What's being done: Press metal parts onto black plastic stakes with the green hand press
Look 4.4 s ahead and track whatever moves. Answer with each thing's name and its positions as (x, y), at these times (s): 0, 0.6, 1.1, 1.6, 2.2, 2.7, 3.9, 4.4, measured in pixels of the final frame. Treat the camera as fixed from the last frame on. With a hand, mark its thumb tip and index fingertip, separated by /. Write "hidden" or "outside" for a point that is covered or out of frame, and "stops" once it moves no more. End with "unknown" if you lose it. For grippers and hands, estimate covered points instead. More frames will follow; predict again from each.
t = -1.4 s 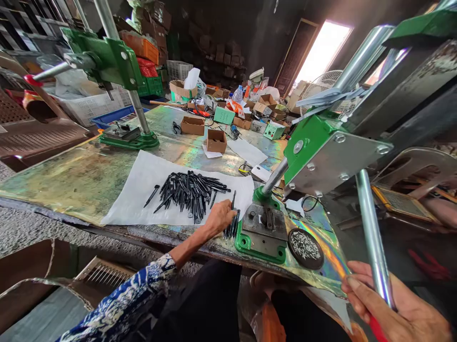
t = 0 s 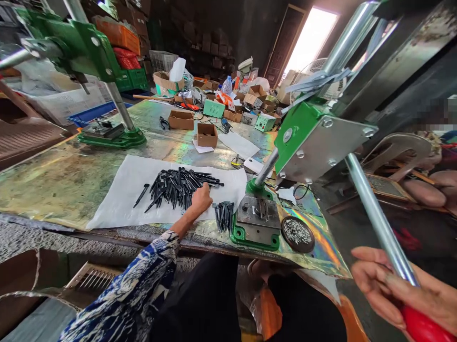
black plastic stake: (205, 193) (206, 205) (211, 222) (224, 228) (247, 236) (257, 243) (251, 230) (255, 205)
small metal part: hidden hidden hidden (299, 236) (298, 239) (272, 258) (262, 242) hidden
left hand: (205, 198)/(207, 190) (205, 215)/(207, 208) (215, 230)/(213, 228) (231, 238)/(226, 233) (252, 241)/(247, 239) (263, 246)/(258, 241) (264, 237)/(261, 237) (259, 209)/(259, 211)

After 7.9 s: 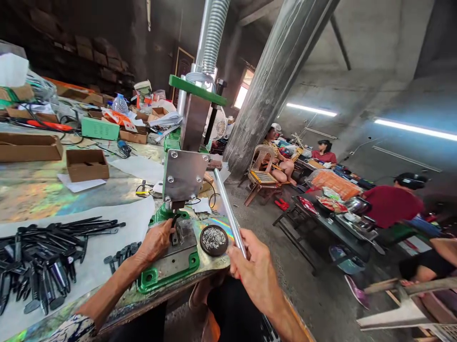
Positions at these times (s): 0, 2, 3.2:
black plastic stake: (174, 222) (112, 268) hidden
left hand: (171, 229)/(173, 230) (114, 270)/(110, 276) (130, 266)/(112, 257)

